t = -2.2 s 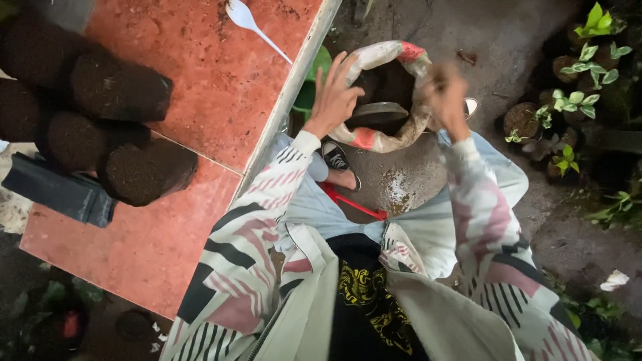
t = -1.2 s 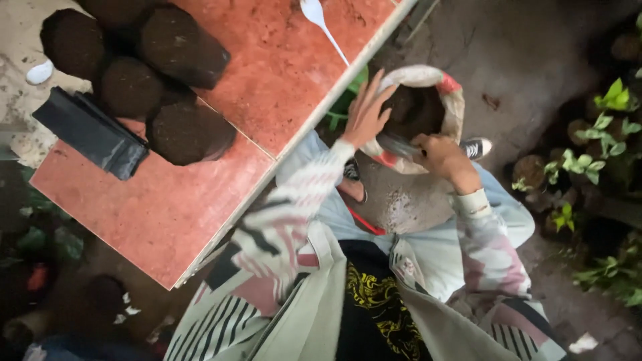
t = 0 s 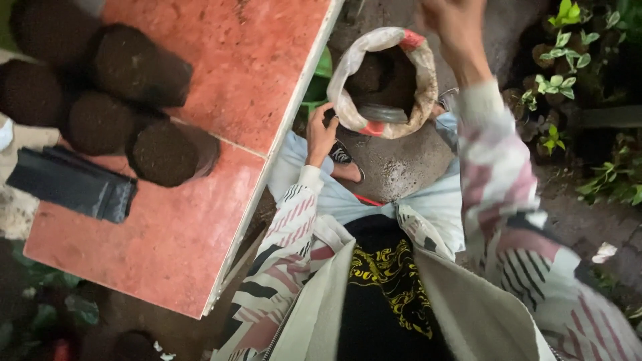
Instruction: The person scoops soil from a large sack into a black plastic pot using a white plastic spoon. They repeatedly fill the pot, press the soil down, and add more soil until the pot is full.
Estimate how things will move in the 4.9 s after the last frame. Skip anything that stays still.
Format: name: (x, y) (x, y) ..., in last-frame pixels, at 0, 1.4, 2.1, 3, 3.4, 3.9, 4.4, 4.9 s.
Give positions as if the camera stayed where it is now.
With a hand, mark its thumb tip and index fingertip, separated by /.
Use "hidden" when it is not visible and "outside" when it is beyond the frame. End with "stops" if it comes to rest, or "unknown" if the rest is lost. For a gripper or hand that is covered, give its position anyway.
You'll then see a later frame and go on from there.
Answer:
white woven soil sack: (382, 83) (390, 83) (388, 83) (393, 79) (391, 83) (395, 78) (387, 83) (385, 82)
white plastic spoon: hidden (390, 75) (399, 70) (389, 67) (389, 55) (404, 57) (406, 69) (404, 68)
left hand: (337, 117)/(333, 101) (354, 69)/(363, 61) (363, 72)/(351, 65) (358, 67)/(356, 57) (358, 60)/(347, 33) (366, 56)/(360, 30) (374, 75)/(366, 52) (368, 80)/(370, 62)

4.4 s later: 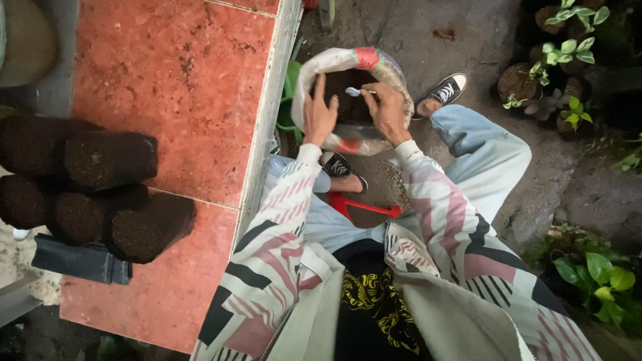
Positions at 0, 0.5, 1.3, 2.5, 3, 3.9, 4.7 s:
white plastic spoon: (359, 92) (355, 93) (340, 96) (349, 97) (350, 90) (356, 76) (348, 85)
left hand: (336, 97)/(324, 75) (334, 101)/(333, 82) (326, 100)/(326, 75) (327, 105)/(328, 78) (326, 103)/(327, 75) (325, 98)/(326, 70) (318, 95)/(325, 67)
right hand: (363, 88)/(362, 85) (359, 92)/(358, 89) (344, 97)/(342, 97) (347, 90)/(348, 90) (352, 86)/(350, 85) (359, 77)/(358, 75) (350, 78)/(351, 78)

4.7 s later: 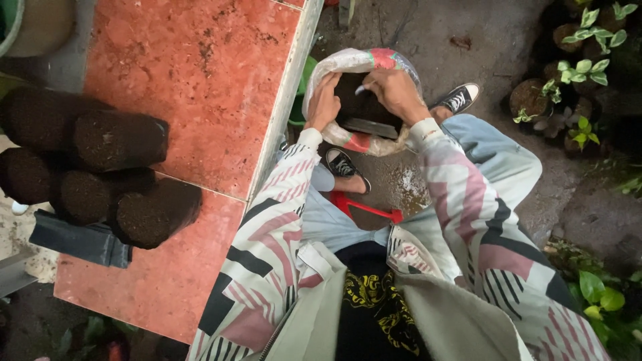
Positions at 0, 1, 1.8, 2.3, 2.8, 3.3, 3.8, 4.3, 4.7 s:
white plastic spoon: (362, 88) (356, 99) (346, 90) (356, 84) (362, 93) (369, 86) (357, 90) (360, 105) (367, 95)
right hand: (365, 81)/(366, 82) (360, 93)/(363, 95) (348, 89)/(349, 92) (361, 85)/(360, 85) (365, 90)/(367, 91) (375, 87)/(375, 85) (362, 88)/(361, 86) (365, 100)/(365, 100) (369, 92)/(370, 92)

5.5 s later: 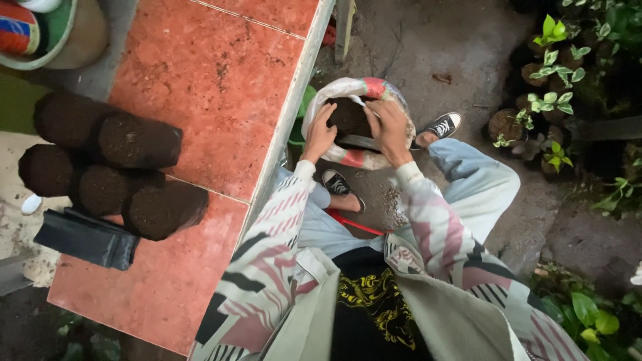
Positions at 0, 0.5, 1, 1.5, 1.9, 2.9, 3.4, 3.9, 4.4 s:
white plastic spoon: (360, 102) (361, 123) (254, 69) (234, 79) (249, 79) stops
round gray bowl: (360, 142) (360, 142) (360, 142) (360, 142) (360, 142) (359, 150) (372, 125) (377, 125) (366, 136)
left hand: (335, 129)/(336, 104) (311, 149)/(308, 127) (313, 164)/(312, 147) (306, 168)/(305, 151) (318, 159)/(317, 142) (335, 150)/(305, 154) (336, 163)/(319, 158) stops
right hand: (365, 110)/(364, 106) (376, 119)/(380, 120) (268, 62)/(278, 60) (254, 60)/(259, 60) (346, 112)/(351, 111) (381, 150)/(364, 137) (384, 125)/(365, 118) (386, 134)/(367, 126) (382, 129)/(363, 125)

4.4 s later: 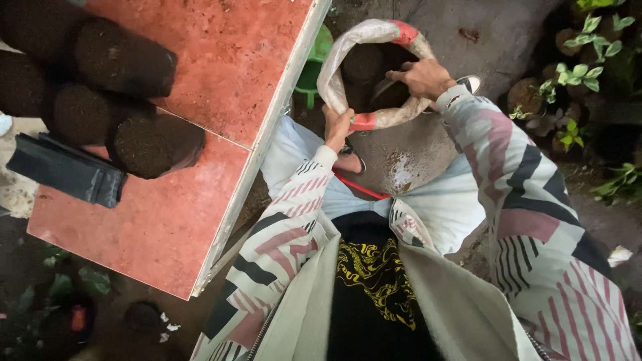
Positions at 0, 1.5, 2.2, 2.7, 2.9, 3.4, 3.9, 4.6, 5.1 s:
round gray bowl: (389, 85) (372, 82) (391, 75) (391, 79) (402, 71) (395, 76) (403, 71) (401, 82) (407, 106)
left hand: (352, 110)/(336, 104) (349, 105)/(326, 92) (344, 101)/(322, 85) (343, 101)/(321, 85) (344, 100)/(322, 84) (341, 98)/(320, 83) (340, 98)/(319, 83) (341, 98)/(320, 82) (338, 88)/(322, 57)
right hand: (408, 80)/(386, 73) (399, 86)/(397, 68) (419, 85)/(421, 69) (416, 92)/(418, 75) (421, 90)/(425, 74) (418, 92)/(421, 76) (421, 92)/(425, 72) (429, 98)/(431, 82) (434, 114)/(436, 100)

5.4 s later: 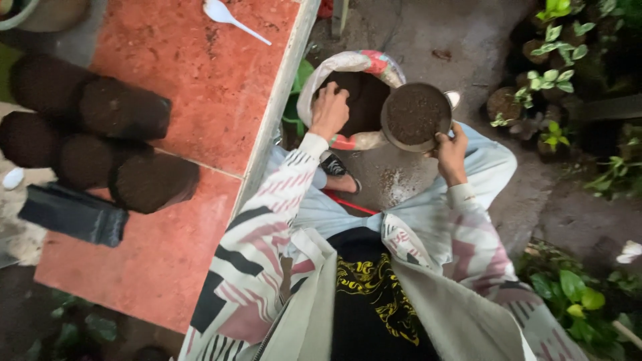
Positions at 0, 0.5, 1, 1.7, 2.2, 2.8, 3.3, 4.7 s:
round gray bowl: (416, 116) (391, 117) (392, 115) (378, 104) (374, 103) (377, 98) (377, 90) (376, 85)
left hand: (342, 108)/(343, 101) (337, 94)/(342, 76) (343, 93)/(342, 73) (335, 84)/(347, 69) (335, 87)/(344, 74) (333, 87)/(342, 72) (334, 84)/(342, 69) (348, 65)/(347, 62)
right hand: (437, 133)/(440, 122) (415, 129)/(417, 113) (417, 127)/(418, 112) (407, 112)/(403, 100) (402, 110)/(404, 95) (400, 100)/(405, 89) (402, 95)/(406, 81) (401, 87)/(404, 71)

